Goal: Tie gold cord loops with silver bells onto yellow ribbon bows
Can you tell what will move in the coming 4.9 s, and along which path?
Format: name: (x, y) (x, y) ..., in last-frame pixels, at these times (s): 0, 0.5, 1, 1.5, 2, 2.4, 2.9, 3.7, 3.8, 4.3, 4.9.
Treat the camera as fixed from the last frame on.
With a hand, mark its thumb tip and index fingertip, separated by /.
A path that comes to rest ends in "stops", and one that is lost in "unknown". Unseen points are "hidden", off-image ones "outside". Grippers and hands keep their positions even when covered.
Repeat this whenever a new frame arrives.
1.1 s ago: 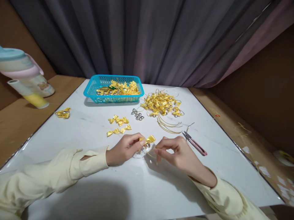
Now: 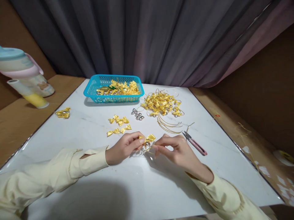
left hand: (145, 139)/(141, 148) (145, 138)/(140, 148) (146, 137)/(141, 146) (147, 140)/(143, 148) (147, 143)/(142, 151) (148, 143)/(143, 152) (148, 144)/(144, 152) (148, 143)/(143, 151) (148, 144)/(143, 151) (147, 144)/(143, 151) (151, 145)/(144, 153)
right hand: (154, 146)/(153, 154) (154, 145)/(153, 153) (151, 144)/(152, 152) (151, 145)/(152, 153) (153, 147)/(155, 158) (153, 146)/(155, 158) (152, 147)/(155, 157) (149, 147)/(157, 156) stops

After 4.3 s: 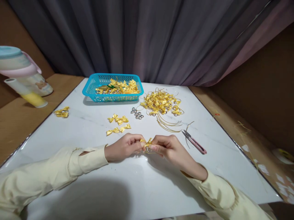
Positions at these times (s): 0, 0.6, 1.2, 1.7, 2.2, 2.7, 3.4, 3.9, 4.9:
yellow ribbon bow with silver bell and gold cord: (147, 144) (147, 145) (147, 142) (144, 135) (144, 133) (145, 133) (145, 133) (145, 134) (146, 136)
left hand: (147, 143)/(142, 150) (150, 144)/(143, 152) (146, 143)/(143, 150) (143, 135)/(139, 143) (141, 136)/(140, 141) (142, 138)/(139, 143) (143, 134)/(140, 141) (145, 134)/(141, 142) (144, 136)/(142, 143)
right hand: (150, 146)/(153, 153) (147, 146)/(154, 153) (147, 143)/(152, 153) (150, 139)/(151, 141) (142, 142)/(147, 139) (145, 139)/(147, 145) (149, 145)/(147, 150) (151, 134)/(152, 136) (151, 142)/(147, 146)

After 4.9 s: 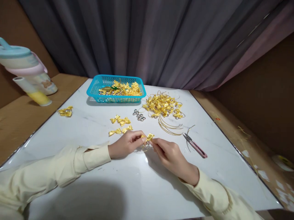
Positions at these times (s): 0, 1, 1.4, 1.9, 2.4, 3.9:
yellow ribbon bow with silver bell and gold cord: (148, 138) (146, 146) (148, 147) (149, 148) (150, 149) (152, 152)
left hand: (147, 138)/(144, 145) (145, 149)/(139, 152) (146, 148)/(141, 153) (146, 148)/(141, 153) (146, 150)/(141, 154) (149, 153)/(143, 158)
right hand: (153, 144)/(150, 148) (152, 148)/(148, 150) (158, 148)/(152, 147) (179, 141)/(198, 139) (204, 121)/(229, 122) (163, 136)/(158, 132)

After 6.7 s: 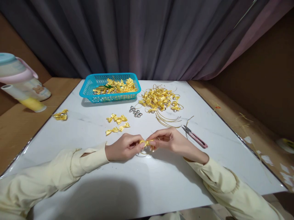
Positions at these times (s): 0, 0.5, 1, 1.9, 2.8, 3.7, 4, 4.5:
yellow ribbon bow with silver bell and gold cord: (146, 143) (147, 143) (145, 138) (145, 137) (144, 134) (144, 132) stops
left hand: (144, 144)/(142, 150) (144, 144)/(140, 150) (144, 138)/(140, 145) (143, 139)/(138, 146) (143, 133)/(140, 142) (142, 133)/(139, 141) (143, 130)/(141, 139) (142, 130)/(140, 138)
right hand: (148, 143)/(147, 144) (150, 137)/(147, 137) (161, 132)/(155, 115) (151, 145)/(153, 155) (147, 143)/(150, 153) (146, 140)/(149, 150) (147, 140)/(148, 148) (149, 141)/(149, 147)

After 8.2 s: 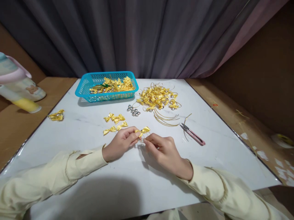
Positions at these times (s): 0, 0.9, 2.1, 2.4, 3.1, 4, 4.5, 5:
yellow ribbon bow with silver bell and gold cord: (142, 132) (142, 131) (142, 130) (142, 130) (144, 133) (142, 133) (140, 144) (142, 142)
left hand: (142, 131)/(139, 139) (140, 131)/(138, 139) (140, 129)/(137, 139) (139, 130)/(138, 140) (142, 133)/(139, 142) (141, 133)/(138, 141) (140, 142)/(138, 148) (140, 141)/(138, 146)
right hand: (146, 140)/(147, 149) (145, 140)/(147, 149) (144, 138)/(146, 148) (144, 139)/(145, 148) (148, 139)/(146, 146) (144, 140)/(143, 142) (141, 137)/(134, 127) (144, 130)/(140, 124)

